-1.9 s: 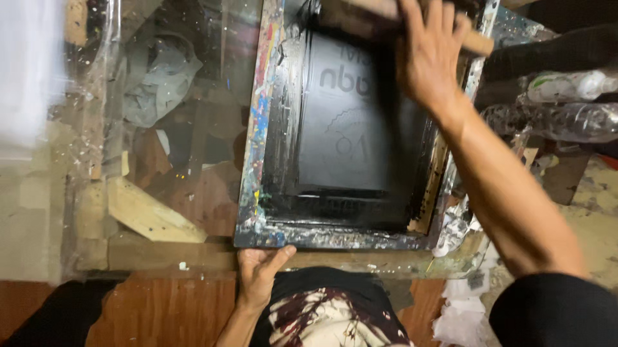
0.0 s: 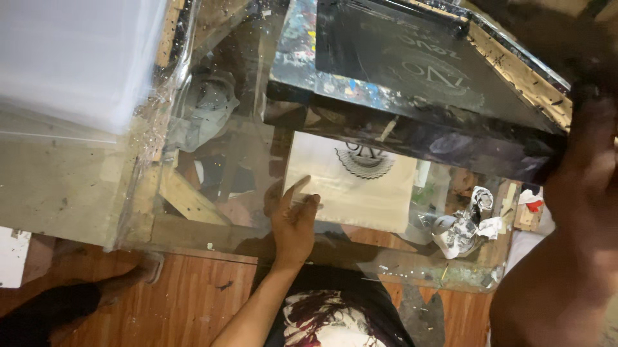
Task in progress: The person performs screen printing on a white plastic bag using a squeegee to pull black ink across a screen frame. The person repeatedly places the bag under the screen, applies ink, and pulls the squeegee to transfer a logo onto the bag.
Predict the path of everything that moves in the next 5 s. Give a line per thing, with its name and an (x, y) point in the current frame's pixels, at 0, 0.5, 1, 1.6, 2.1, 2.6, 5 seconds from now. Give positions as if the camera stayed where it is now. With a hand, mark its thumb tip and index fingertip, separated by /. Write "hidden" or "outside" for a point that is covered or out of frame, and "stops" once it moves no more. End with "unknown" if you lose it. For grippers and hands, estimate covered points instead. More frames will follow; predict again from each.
wooden squeegee: hidden hidden (463, 158) (383, 183) (381, 148) (398, 40) (503, 133)
paint-stained screen printing frame: hidden hidden (399, 105) (371, 117) (371, 117) (371, 117) (403, 98)
clear plastic bag with logo: (352, 173) (199, 135) (89, 142) (106, 134) (106, 134) (106, 134) hidden
clear plastic bag with logo: hidden (346, 175) (346, 175) hidden hidden hidden (138, 140)
left hand: (314, 203)/(311, 185) (109, 201)/(49, 181) (100, 241)/(41, 240) (302, 231)/(299, 222) (302, 232)/(300, 236) (302, 236)/(297, 245) (51, 232)/(21, 235)

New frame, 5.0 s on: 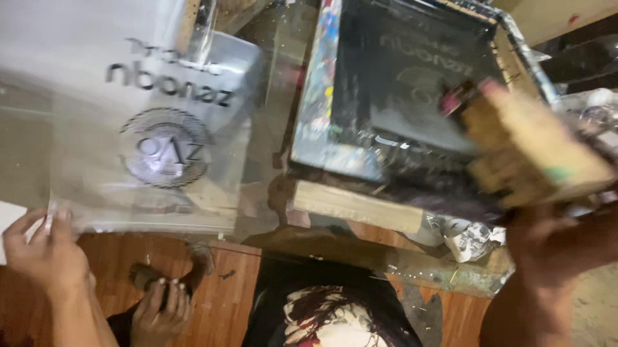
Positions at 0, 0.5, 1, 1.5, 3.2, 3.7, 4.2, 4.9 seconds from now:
wooden squeegee: (536, 145) (424, 195) (392, 190) (413, 88) hidden outside (550, 115) (442, 91)
paint-stained screen printing frame: (425, 101) (393, 125) (388, 122) (388, 122) hidden (476, 47) (452, 96) (386, 118)
clear plastic bag with logo: (357, 204) hidden hidden hidden (374, 143) (282, 161) (232, 150) (142, 129)
left hand: (68, 219)/(39, 221) (322, 245)/(304, 240) (321, 237)/(308, 218) (315, 233)/(314, 236) (309, 187)/(309, 182) (180, 184)/(163, 180) unknown
right hand: (543, 172)/(578, 158) (432, 217)/(429, 178) (390, 197)/(387, 175) (409, 104)/(412, 72) unknown

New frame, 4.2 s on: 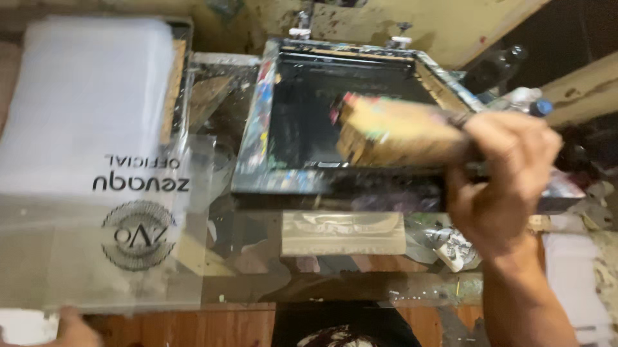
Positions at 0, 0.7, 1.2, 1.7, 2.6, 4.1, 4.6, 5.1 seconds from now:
wooden squeegee: (415, 133) (371, 126) (348, 105) (362, 214) (347, 87) (468, 47) (424, 135) (391, 204)
paint-stained screen printing frame: (372, 130) (346, 156) (346, 156) (346, 156) (346, 156) (378, 104) (365, 130) (352, 154)
clear plastic bag with logo: (217, 217) (134, 219) (134, 219) (134, 219) (134, 219) hidden hidden hidden
clear plastic bag with logo: (343, 231) hidden hidden hidden hidden (334, 200) (216, 207) (164, 227)
right hand: (459, 150)/(468, 130) (380, 150)/(364, 121) (353, 119)/(334, 99) (363, 224)/(348, 203) (342, 108)/(336, 81) (499, 112)/(492, 76) unknown

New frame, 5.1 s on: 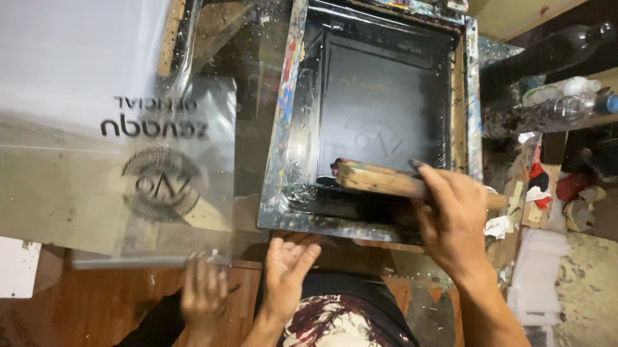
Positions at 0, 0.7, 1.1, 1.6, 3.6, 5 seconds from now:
wooden squeegee: (417, 186) (379, 159) (388, 60) (411, 135) hidden (383, 192)
paint-stained screen printing frame: (379, 120) (365, 116) (365, 116) (375, 114) hidden (370, 122)
clear plastic bag with logo: hidden hidden hidden hidden (352, 179) (177, 150)
left hand: (317, 254)/(295, 255) (305, 241)/(295, 249) (307, 240)/(294, 259) (325, 269)/(291, 257) (308, 202)/(310, 193) (312, 247)/(296, 246)
right hand: (423, 208)/(420, 172) (374, 174)/(366, 147) (382, 82)/(380, 45) (425, 146)/(422, 122) unknown

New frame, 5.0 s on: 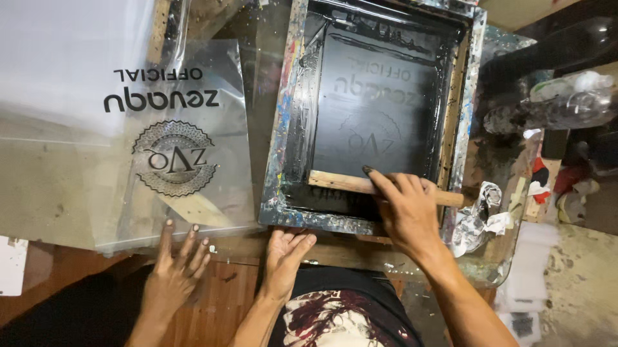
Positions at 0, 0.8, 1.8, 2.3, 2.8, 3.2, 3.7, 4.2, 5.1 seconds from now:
wooden squeegee: (386, 189) (391, 87) (571, 114) outside (595, 21) (502, 162) (431, 117) (405, 5) (381, 187)
paint-stained screen printing frame: (375, 116) (375, 116) (404, 81) (443, 57) (426, 66) (410, 96) (373, 112) stops
clear plastic bag with logo: hidden hidden (356, 200) (357, 167) (293, 179) (203, 148) hidden hidden hidden
left hand: (312, 244)/(295, 242) (307, 239)/(303, 251) (329, 226)/(304, 186) (296, 202)/(295, 201) (220, 213)/(207, 212) (149, 246)/(98, 251) (312, 251)/(288, 255) (309, 247)/(293, 246) (305, 233)/(297, 231)
right hand: (386, 205)/(375, 176) (383, 106)/(384, 70) (564, 170)/(573, 127) (600, 109)/outside (591, 97)/(600, 83) (519, 183)/(555, 163) (433, 133)/(438, 109) (400, 29)/outside (375, 200)/(373, 173)

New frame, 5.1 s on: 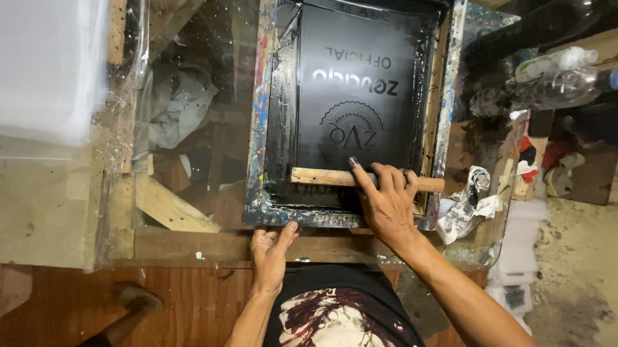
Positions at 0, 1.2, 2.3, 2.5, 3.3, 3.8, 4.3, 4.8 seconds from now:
wooden squeegee: (367, 180) (395, 118) outside outside (522, 70) (401, 177) (369, 177) (372, 90)
paint-stained screen printing frame: (352, 101) (359, 101) (422, 47) (422, 47) (398, 67) (359, 107) stops
clear plastic bag with logo: hidden hidden (341, 161) (340, 163) (176, 147) (155, 170) (155, 170) hidden
left hand: (294, 231)/(285, 231) (309, 256)/(286, 255) (289, 202)/(265, 194) (281, 198)/(277, 198) (70, 235)/(48, 234) (301, 251)/(275, 258) (294, 235)/(283, 231) (295, 234)/(294, 233)
right hand: (361, 194)/(357, 167) (418, 137)/(414, 102) (613, 112)/(607, 44) (613, 98)/(598, 40) (555, 124)/(571, 95) (409, 200)/(408, 167) (363, 188)/(362, 161) (366, 109)/(368, 75)

